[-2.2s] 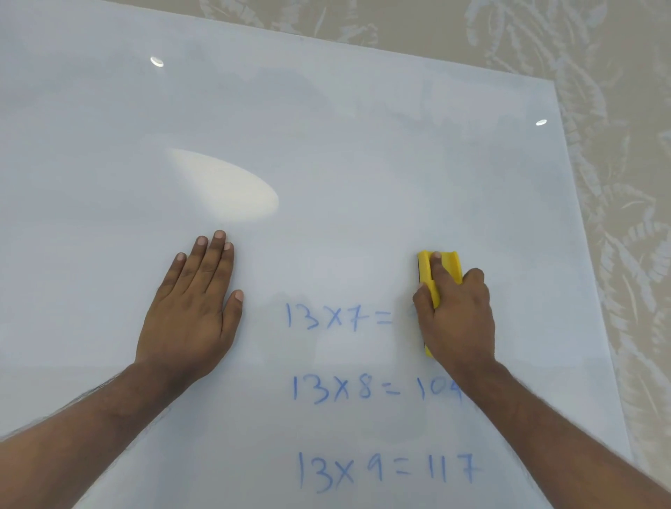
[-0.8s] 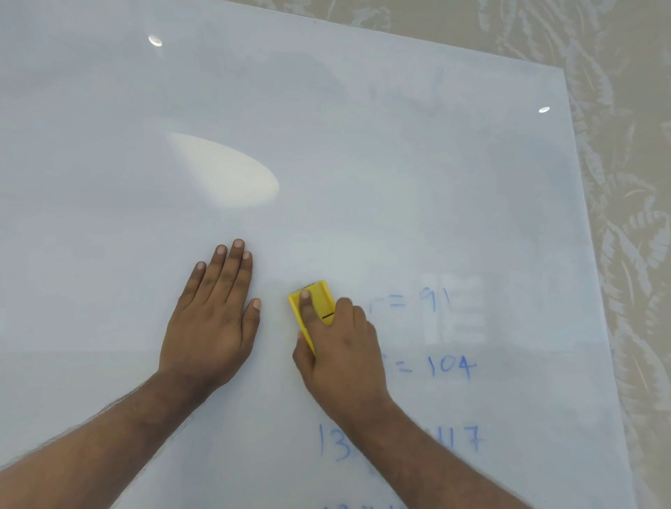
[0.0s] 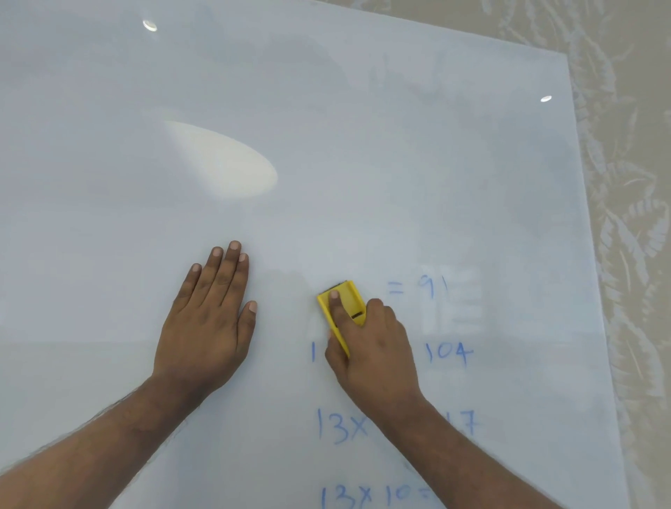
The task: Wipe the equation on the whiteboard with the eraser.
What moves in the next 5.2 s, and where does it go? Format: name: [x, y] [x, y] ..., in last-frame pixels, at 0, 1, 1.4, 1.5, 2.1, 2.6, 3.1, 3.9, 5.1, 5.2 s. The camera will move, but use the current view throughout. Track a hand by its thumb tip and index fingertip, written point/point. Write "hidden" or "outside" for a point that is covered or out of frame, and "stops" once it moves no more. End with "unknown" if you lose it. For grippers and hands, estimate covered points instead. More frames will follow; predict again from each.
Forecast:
yellow whiteboard eraser: [351, 325] [458, 312] [439, 334] [455, 347] [405, 373] [387, 361] [390, 364] [327, 380] [466, 378] [467, 397]
left hand: [245, 301]/[234, 255] [243, 318]/[229, 271] [243, 325]/[228, 278] [243, 327]/[228, 280] [243, 338]/[227, 289] [242, 345]/[228, 295] [241, 355]/[229, 306] [239, 377]/[227, 327] [235, 400]/[222, 349] [235, 401]/[222, 350]
right hand: [338, 337]/[341, 295] [438, 305]/[445, 271] [423, 338]/[427, 300] [436, 348]/[440, 310] [389, 383]/[389, 340] [369, 373]/[373, 332] [371, 371]/[377, 330] [311, 394]/[314, 349] [448, 367]/[463, 333] [444, 389]/[462, 354]

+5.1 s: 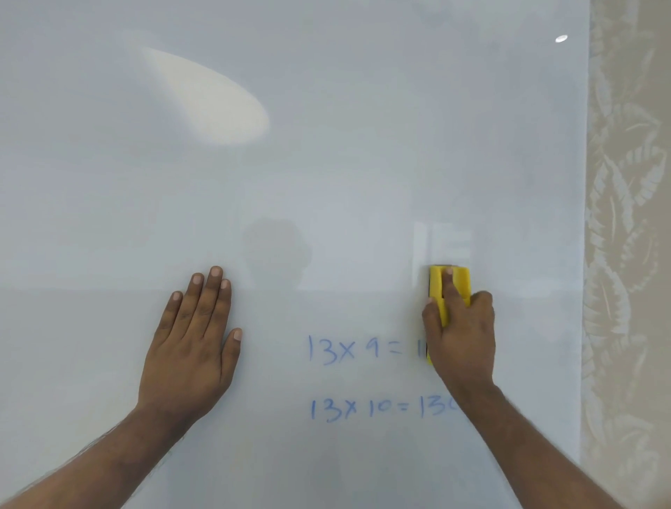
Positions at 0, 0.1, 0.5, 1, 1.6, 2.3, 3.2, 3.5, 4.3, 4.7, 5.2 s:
yellow whiteboard eraser: [449, 311] [448, 327] [463, 334] [436, 361] [407, 397] [398, 387] [331, 367] [357, 385] [367, 418] [358, 442] [381, 438]
left hand: [230, 325]/[216, 279] [231, 326]/[216, 280] [230, 332]/[213, 285] [234, 342]/[217, 295] [239, 354]/[221, 308] [238, 365]/[222, 317] [238, 371]/[225, 323] [236, 377]/[223, 329] [234, 393]/[220, 345] [232, 398]/[218, 350] [233, 403]/[218, 356]
right hand: [433, 301]/[450, 270] [427, 319]/[447, 289] [444, 322]/[457, 292] [419, 367]/[421, 328] [391, 414]/[388, 370] [386, 396]/[382, 355] [314, 384]/[315, 341] [346, 396]/[341, 352] [356, 433]/[346, 392] [354, 466]/[343, 421] [367, 457]/[362, 412]

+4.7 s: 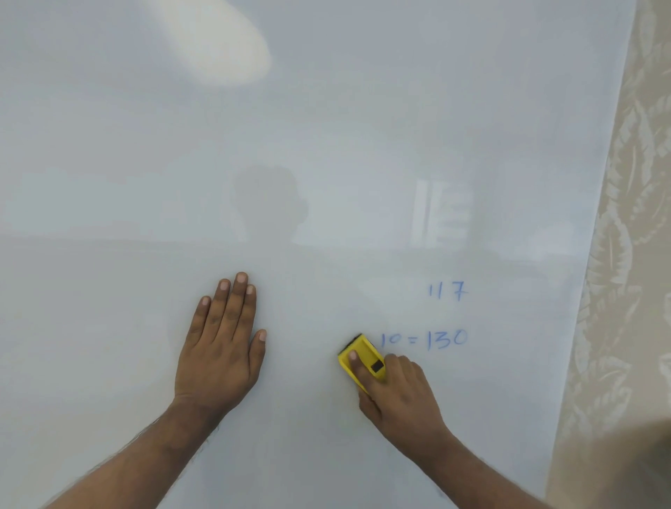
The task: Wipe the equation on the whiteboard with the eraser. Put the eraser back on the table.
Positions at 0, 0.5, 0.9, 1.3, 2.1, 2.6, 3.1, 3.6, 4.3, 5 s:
yellow whiteboard eraser: [371, 368] [392, 365] [420, 338] [455, 361] [469, 346] [474, 341] [444, 340] [429, 370] [372, 353] [616, 405]
left hand: [255, 326]/[240, 282] [255, 331]/[240, 288] [257, 334]/[239, 292] [257, 341]/[238, 298] [259, 342]/[241, 298] [258, 344]/[239, 300] [259, 346]/[241, 300] [262, 352]/[242, 306] [359, 377]/[365, 314] [595, 412]/[599, 362]
right hand: [367, 388]/[358, 350] [379, 381]/[375, 343] [403, 345]/[409, 309] [439, 370]/[442, 331] [453, 342]/[461, 310] [454, 335]/[460, 300] [430, 345]/[429, 308] [414, 360]/[418, 325] [371, 373]/[369, 320] [654, 446]/[662, 386]

